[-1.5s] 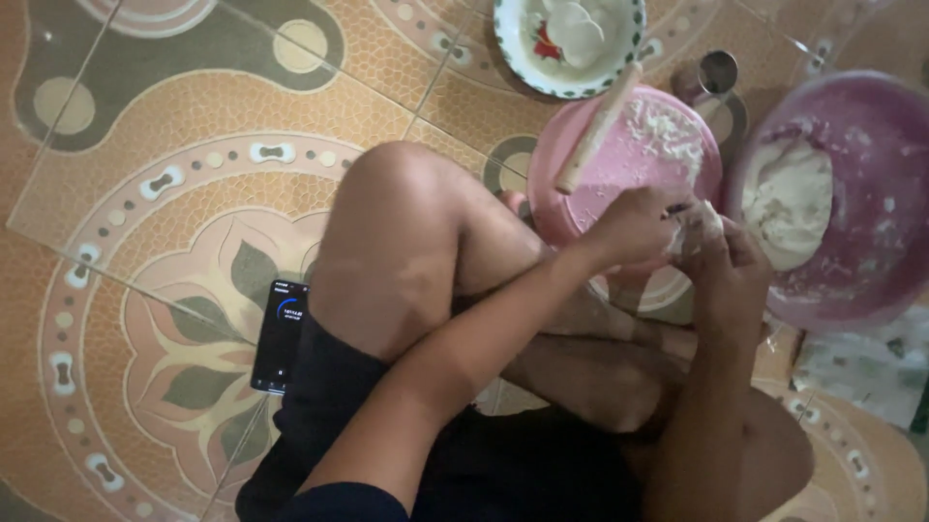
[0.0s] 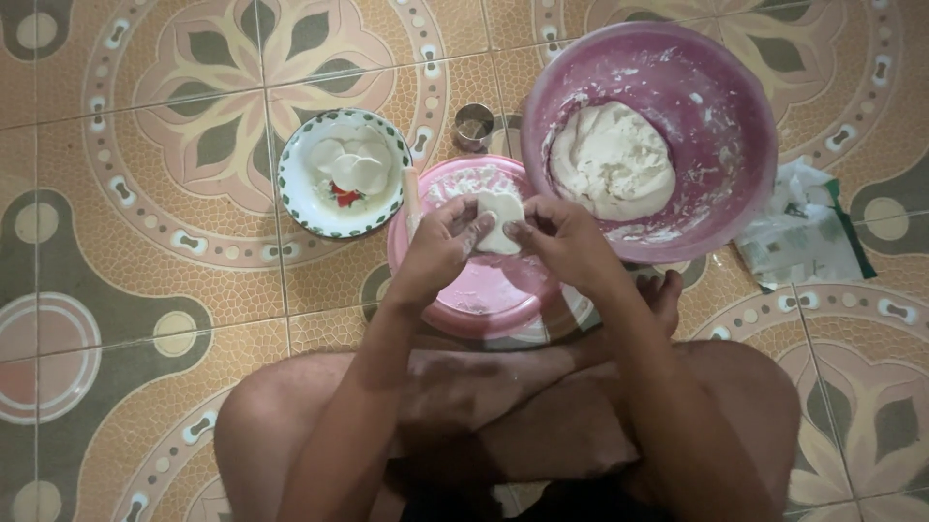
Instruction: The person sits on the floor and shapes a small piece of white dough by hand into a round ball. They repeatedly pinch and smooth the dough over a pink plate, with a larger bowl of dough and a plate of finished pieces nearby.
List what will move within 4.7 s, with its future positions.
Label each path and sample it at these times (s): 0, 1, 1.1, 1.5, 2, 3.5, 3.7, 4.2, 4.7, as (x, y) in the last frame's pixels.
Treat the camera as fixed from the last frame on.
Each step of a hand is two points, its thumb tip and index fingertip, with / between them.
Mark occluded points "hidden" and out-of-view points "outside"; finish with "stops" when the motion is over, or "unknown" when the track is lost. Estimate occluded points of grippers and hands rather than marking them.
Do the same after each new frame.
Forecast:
left hand: (493, 219)/(493, 208) (496, 223)/(495, 216) (491, 221)/(488, 214) (494, 233)/(494, 226) (498, 222)/(499, 223) (494, 219)/(497, 215) (499, 226)/(497, 219) (505, 230)/(500, 226) (493, 236)/(499, 209)
right hand: (514, 225)/(516, 229) (505, 236)/(505, 209) (511, 234)/(513, 200) (515, 233)/(514, 224) (511, 234)/(513, 234) (513, 234)/(511, 219) (515, 233)/(518, 217) (517, 244)/(530, 190) (525, 234)/(516, 208)

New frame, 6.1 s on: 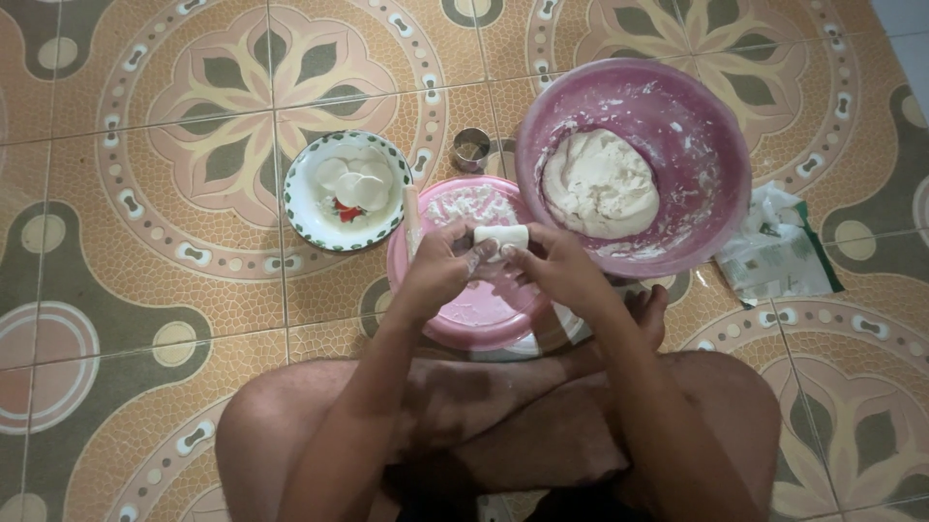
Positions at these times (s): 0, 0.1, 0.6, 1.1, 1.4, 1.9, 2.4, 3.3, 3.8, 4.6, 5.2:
right hand: (507, 250)/(503, 246) (511, 248)/(508, 251) (506, 248)/(508, 244) (518, 245)/(517, 234) (519, 233)/(507, 228) (511, 245)/(511, 219) (508, 245)/(506, 244) (513, 239)/(511, 240) (504, 240)/(500, 236) (512, 235)/(508, 236) (505, 243)/(500, 238)

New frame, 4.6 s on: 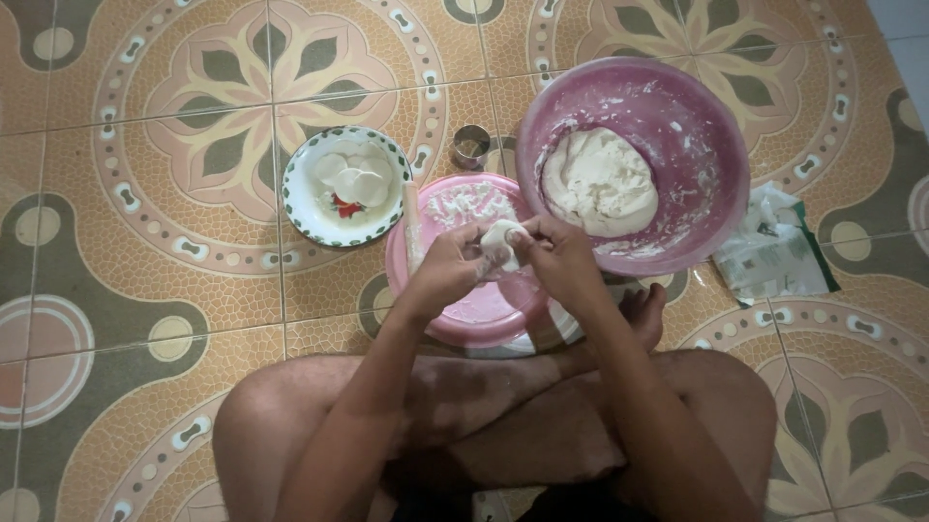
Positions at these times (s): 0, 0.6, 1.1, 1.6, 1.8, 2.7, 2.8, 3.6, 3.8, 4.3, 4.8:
left hand: (511, 247)/(510, 233) (495, 243)/(497, 242) (494, 243)/(493, 242) (512, 251)/(505, 247) (501, 238)/(503, 236) (510, 251)/(500, 239) (510, 264)/(504, 247) (497, 241)/(495, 232) (504, 252)/(494, 246) (507, 247)/(511, 232) (513, 248)/(508, 238)
right hand: (514, 233)/(510, 234) (507, 241)/(503, 236) (509, 243)/(507, 233) (508, 241)/(511, 247) (511, 244)/(516, 256) (515, 238)/(516, 229) (513, 244)/(515, 227) (507, 247)/(507, 232) (519, 243)/(517, 233) (517, 236)/(513, 235) (520, 237)/(520, 249)

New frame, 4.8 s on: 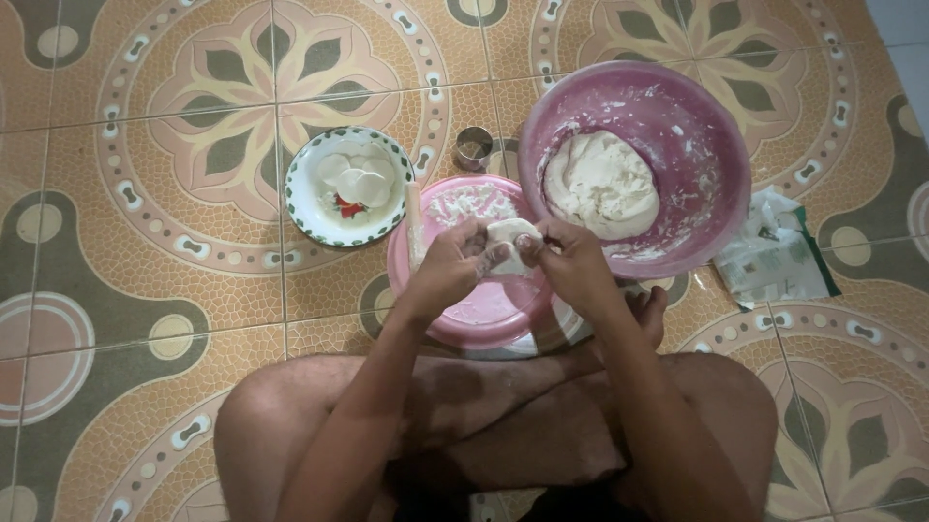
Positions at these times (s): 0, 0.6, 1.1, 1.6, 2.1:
left hand: (514, 249)/(509, 239) (503, 250)/(501, 247) (502, 252)/(504, 249) (482, 224)/(491, 235) (504, 250)/(488, 228)
right hand: (521, 239)/(522, 251) (508, 250)/(509, 246) (512, 240)/(511, 235) (516, 236)/(516, 248) (512, 249)/(511, 245)

